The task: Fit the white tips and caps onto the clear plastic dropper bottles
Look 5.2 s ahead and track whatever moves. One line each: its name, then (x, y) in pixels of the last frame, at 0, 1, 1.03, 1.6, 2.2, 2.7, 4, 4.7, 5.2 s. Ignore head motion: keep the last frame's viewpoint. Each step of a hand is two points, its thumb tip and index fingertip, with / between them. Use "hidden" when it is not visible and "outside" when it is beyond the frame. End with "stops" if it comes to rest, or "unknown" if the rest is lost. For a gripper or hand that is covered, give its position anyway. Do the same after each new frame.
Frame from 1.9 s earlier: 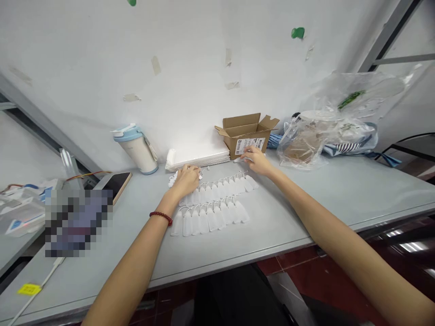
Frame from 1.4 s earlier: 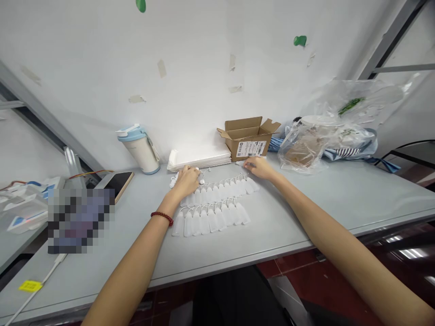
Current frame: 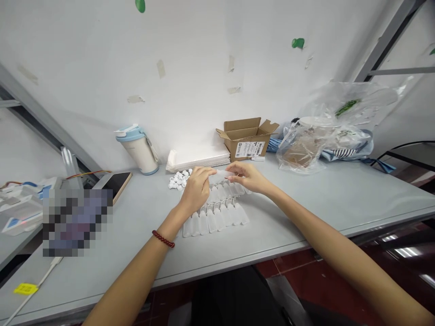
clear plastic dropper bottle: (223, 174) (221, 177) (221, 176) (218, 179) (227, 180) (252, 209) (248, 211) stops
small white cap: hidden hidden hidden hidden hidden hidden hidden (212, 170) (197, 173)
left hand: (206, 177)/(220, 174) (217, 177)/(220, 175) (218, 177)/(221, 175) (220, 178)/(216, 172) (231, 188)/(228, 170) (260, 223)/(254, 204) (255, 224)/(249, 207) (213, 172)/(210, 172) (198, 173)/(200, 177)
right hand: (228, 177)/(226, 174) (223, 182)/(219, 177) (223, 183)/(218, 177) (220, 183)/(214, 176) (227, 174)/(219, 177) (252, 204)/(260, 208) (251, 200)/(249, 203) (259, 159)/(256, 156) (261, 163)/(256, 161)

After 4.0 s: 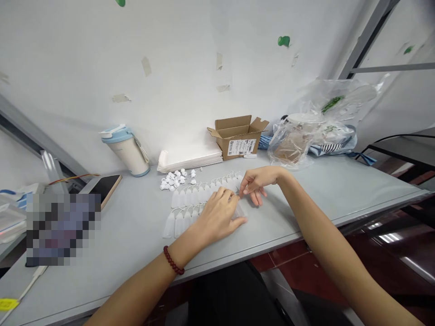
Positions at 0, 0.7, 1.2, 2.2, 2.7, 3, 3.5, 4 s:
clear plastic dropper bottle: (250, 157) (250, 156) (249, 157) (227, 163) (210, 169) (212, 170) stops
small white cap: hidden (203, 170) (188, 173) (204, 163) (203, 169) (207, 170) (206, 170) (208, 173)
left hand: (247, 221)/(241, 205) (204, 172)/(201, 172) (190, 173)/(192, 177) (204, 163)/(205, 166) (204, 171)/(206, 169) (207, 173)/(211, 167) (207, 169)/(210, 169) (211, 172)/(214, 177)
right hand: (242, 198)/(241, 201) (250, 157)/(248, 155) (253, 161)/(249, 159) (230, 166)/(228, 158) (217, 176)/(214, 165) (216, 178)/(212, 167) (214, 180)/(207, 167) (213, 181)/(209, 172)

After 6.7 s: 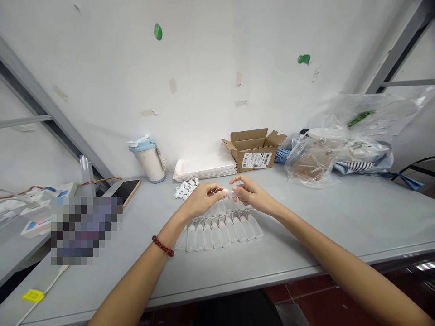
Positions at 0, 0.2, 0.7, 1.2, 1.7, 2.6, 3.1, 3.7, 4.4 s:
clear plastic dropper bottle: (232, 192) (231, 191) (229, 187) (228, 188) (229, 191) (239, 173) (250, 176) (251, 177) (251, 173)
small white cap: (226, 191) (226, 189) (223, 186) (222, 187) (224, 191) (234, 171) (245, 175) stops
left hand: (228, 191)/(226, 199) (229, 191)/(229, 198) (225, 182)/(223, 195) (229, 187)/(225, 198) (231, 192)/(225, 199) (211, 181)/(211, 190) (206, 189)/(213, 189) (205, 188)/(209, 186) (210, 186)/(213, 182)
right hand: (232, 187)/(231, 187) (232, 184)/(232, 186) (234, 186)/(228, 184) (234, 184)/(229, 189) (234, 183)/(232, 192) (247, 169)/(246, 178) (257, 176)/(251, 172) (259, 174)/(255, 169) (258, 181)/(254, 183)

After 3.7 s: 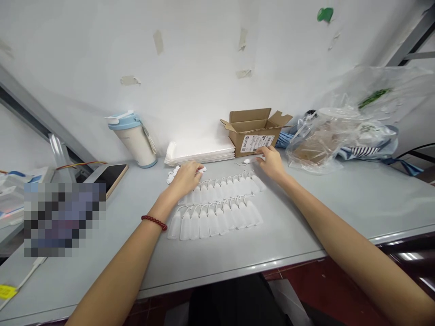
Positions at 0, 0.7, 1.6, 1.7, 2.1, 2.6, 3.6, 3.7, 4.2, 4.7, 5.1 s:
clear plastic dropper bottle: (259, 184) (259, 184) (248, 164) (241, 166) (232, 171) (233, 172) (233, 171) (232, 173) (228, 172) (234, 173) (232, 170)
small white cap: (203, 169) (207, 167) (218, 169) (220, 169) (221, 166) (225, 172) stops
left hand: (201, 173)/(205, 170) (206, 170)/(209, 166) (222, 170)/(222, 170) (223, 169)/(223, 167) (224, 168)/(226, 167) (231, 170)/(226, 181) (230, 171)/(229, 181) (230, 169)/(228, 184) (228, 173)/(228, 176) (230, 175)/(230, 179) (230, 167)/(227, 183)
right hand: (258, 158)/(254, 153) (258, 165)/(253, 167) (245, 164)/(246, 168) (240, 166)/(238, 171) (234, 171)/(232, 180) (235, 163)/(235, 171) (235, 158)/(234, 169) (235, 159)/(233, 169) (231, 168)/(237, 179) (235, 160)/(250, 176) (235, 165)/(238, 171)

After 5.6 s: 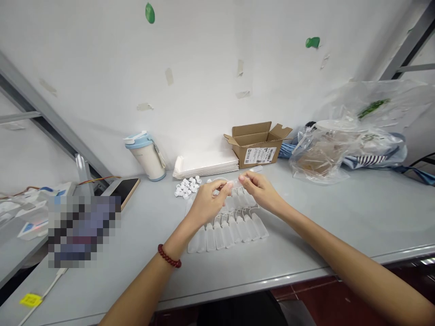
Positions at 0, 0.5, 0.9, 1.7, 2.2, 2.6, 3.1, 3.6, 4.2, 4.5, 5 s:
clear plastic dropper bottle: (235, 183) (236, 179) (252, 172) (256, 171) stops
clear plastic dropper bottle: (257, 197) (257, 197) (257, 197) (257, 197) (257, 197) (258, 197) (256, 187) (237, 183) (232, 190) (233, 188) (236, 192)
small white cap: (229, 184) (230, 180) (246, 174) (250, 170) stops
small white cap: hidden hidden hidden hidden hidden (189, 191) (200, 182) (218, 182) (224, 187) stops
left hand: (233, 184)/(231, 196) (225, 186)/(226, 188) (183, 194)/(187, 192) (189, 196)/(189, 198) (194, 194)/(189, 197) (190, 194)/(186, 198) (202, 183)/(198, 186) (223, 182)/(219, 183) (228, 189)/(227, 189) (228, 189)/(228, 188) (232, 191)/(229, 196)
right hand: (238, 175)/(244, 187) (242, 171)/(246, 182) (260, 170)/(255, 170) (259, 173)/(257, 167) (256, 189)/(262, 194) (255, 196)/(261, 197) (257, 188)/(255, 185) (235, 184)/(230, 177) (231, 186)/(230, 183) (234, 182)/(234, 180) (234, 179)/(232, 183)

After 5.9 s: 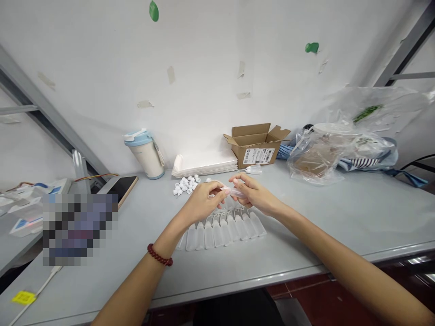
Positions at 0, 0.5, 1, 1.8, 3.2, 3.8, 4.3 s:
clear plastic dropper bottle: (234, 191) (228, 184) (228, 186) (231, 183) (245, 167) (227, 186) (229, 189)
small white cap: (225, 188) (220, 183) (221, 186) (223, 183) (239, 165) (221, 185) (222, 187)
left hand: (231, 190)/(230, 197) (224, 185)/(225, 188) (224, 180)/(220, 196) (228, 185)/(223, 193) (191, 182)/(194, 188) (225, 184)/(223, 194) (221, 187)/(222, 193)
right hand: (232, 178)/(233, 184) (233, 183)/(232, 188) (232, 183)/(231, 187) (234, 177)/(240, 190) (250, 163)/(250, 171) (231, 182)/(231, 189) (232, 180)/(244, 192)

